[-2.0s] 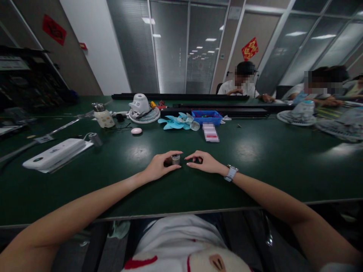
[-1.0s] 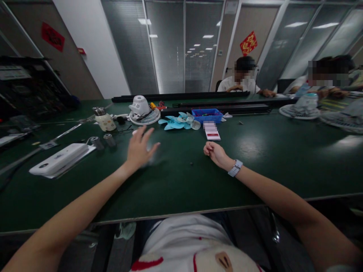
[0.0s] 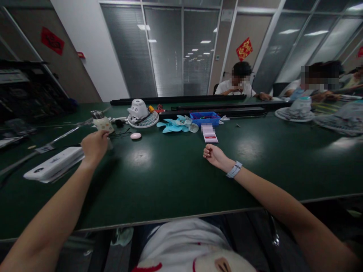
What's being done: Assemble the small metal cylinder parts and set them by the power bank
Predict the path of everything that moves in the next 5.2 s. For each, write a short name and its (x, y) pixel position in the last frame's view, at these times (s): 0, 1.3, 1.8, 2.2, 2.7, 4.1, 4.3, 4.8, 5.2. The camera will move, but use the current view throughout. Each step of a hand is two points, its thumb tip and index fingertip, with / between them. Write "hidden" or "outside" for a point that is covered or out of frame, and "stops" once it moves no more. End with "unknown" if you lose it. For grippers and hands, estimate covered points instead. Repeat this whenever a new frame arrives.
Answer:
small metal cylinder: (109, 144) (168, 160) (173, 167) (176, 167) (177, 168) hidden (111, 143) stops
left hand: (110, 134)/(108, 131) (174, 163)/(172, 148) (181, 175)/(176, 152) (181, 175)/(178, 155) (181, 175)/(183, 161) (128, 138)/(112, 126) (159, 147)/(158, 135) (193, 168)/(198, 165) (164, 151)/(167, 148)
right hand: (205, 147)/(209, 149) (195, 154)/(193, 155) (175, 163)/(174, 163) (191, 166)/(190, 165) (192, 170)/(188, 162) (193, 156)/(188, 157) (193, 155)/(189, 157) (196, 148)/(192, 151) (197, 149)/(193, 151)

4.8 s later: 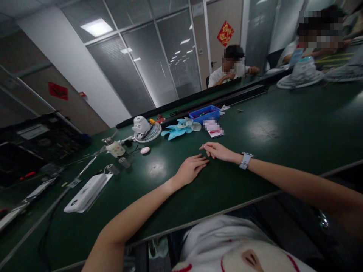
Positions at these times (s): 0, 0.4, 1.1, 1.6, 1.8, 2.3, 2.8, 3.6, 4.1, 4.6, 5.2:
small metal cylinder: (125, 163) (125, 163) (125, 163) (124, 160) (129, 159) (184, 165) (185, 166) (167, 158) (144, 162) (123, 165) (123, 165)
left hand: (205, 165)/(210, 161) (174, 157)/(176, 153) (121, 156)/(119, 155) (130, 158)/(124, 155) (137, 158)/(132, 152) (191, 172)/(186, 154) (191, 172)/(190, 161) (172, 161)/(169, 154) (128, 164)/(119, 160) (198, 176)/(202, 160) (172, 162)/(175, 158)
right hand: (203, 145)/(200, 150) (204, 146)/(201, 149) (203, 149)/(200, 151) (203, 149)/(200, 151) (203, 150)/(201, 151) (185, 165)/(181, 161) (185, 157)/(184, 157) (200, 155)/(194, 156) (204, 151)/(199, 156) (208, 147)/(210, 150) (208, 148)/(211, 153)

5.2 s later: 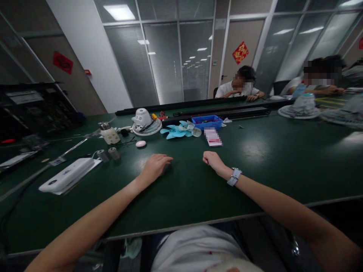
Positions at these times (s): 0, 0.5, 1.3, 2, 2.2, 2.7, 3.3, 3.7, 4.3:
small metal cylinder: (114, 154) (114, 154) (114, 154) (114, 154) (114, 151) (142, 154) (182, 172) (182, 170) (180, 169)
tiny dark metal insert: hidden hidden hidden hidden hidden hidden hidden (187, 158) (187, 172)
left hand: (166, 161)/(170, 159) (115, 145)/(114, 142) (112, 146)/(111, 143) (115, 145)/(111, 144) (119, 148)/(114, 146) (147, 153)/(146, 146) (186, 178)/(181, 155) (186, 178)/(183, 157) (182, 174)/(185, 163)
right hand: (205, 156)/(207, 161) (203, 156)/(205, 161) (203, 156)/(204, 160) (203, 157)/(205, 161) (203, 157)/(204, 161) (202, 156)/(202, 162) (182, 170)/(180, 166) (188, 161)/(186, 161) (191, 172)/(187, 169)

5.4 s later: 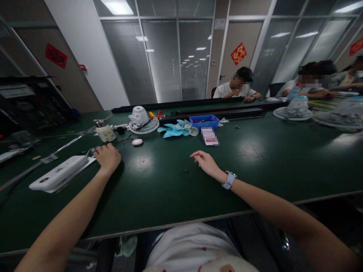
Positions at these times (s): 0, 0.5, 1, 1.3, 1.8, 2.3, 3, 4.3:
small metal cylinder: hidden (112, 152) (112, 152) (112, 152) (112, 152) (112, 152) (115, 148) (180, 173)
left hand: (118, 149)/(111, 147) (184, 177)/(193, 170) (174, 169)/(182, 170) (125, 142)/(126, 138) (111, 144)/(111, 142) (109, 146)/(111, 144) (117, 147)/(114, 144) (185, 182)/(184, 163)
right hand: (195, 156)/(191, 157) (198, 152)/(194, 153) (198, 153)/(194, 153) (197, 153)/(193, 154) (196, 154)/(191, 155) (196, 155)/(191, 155) (195, 155)/(191, 156) (184, 160)/(182, 161)

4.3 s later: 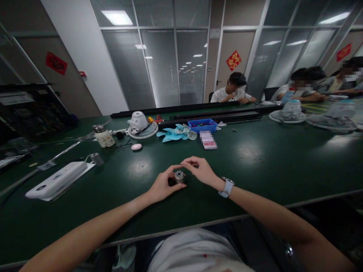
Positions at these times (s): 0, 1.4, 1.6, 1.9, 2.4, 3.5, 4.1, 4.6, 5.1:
small metal cylinder: (179, 178) (111, 158) (111, 158) (111, 158) (111, 158) (111, 158) (113, 158) (140, 156) (176, 175)
left hand: (185, 187)/(183, 168) (144, 155)/(142, 146) (186, 186)/(194, 176) (187, 186)/(195, 179) (174, 173)/(183, 171) (111, 152)/(111, 153) (116, 152)/(112, 153) (148, 156)/(145, 148) (186, 183)/(183, 162)
right hand: (183, 164)/(181, 165) (195, 162)/(189, 162) (196, 159)/(191, 160) (196, 160)/(191, 161) (197, 160)/(192, 160) (197, 160)/(192, 160) (197, 160)/(192, 160) (194, 162)/(189, 162) (178, 173)/(176, 170)

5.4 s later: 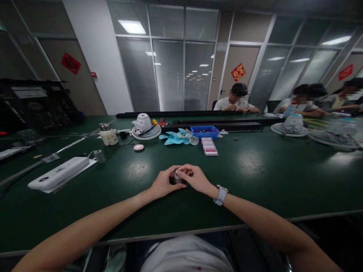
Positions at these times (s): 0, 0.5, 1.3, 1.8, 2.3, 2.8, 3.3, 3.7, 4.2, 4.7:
small metal cylinder: (178, 178) (176, 174) (175, 175) (173, 175) (148, 162) (132, 161) (117, 160) stops
left hand: (185, 188)/(184, 169) (183, 183)/(181, 166) (179, 177)/(178, 166) (177, 176)/(178, 166) (151, 164)/(152, 159) (131, 153)/(125, 150) (185, 177)/(192, 176) (138, 152)/(140, 146) (115, 152)/(116, 151) (116, 153)/(115, 153)
right hand: (177, 173)/(177, 173) (186, 171)/(184, 171) (188, 174)/(186, 172) (191, 168)/(186, 168) (193, 169)/(187, 170) (196, 166)/(192, 172) (199, 164)/(200, 169) stops

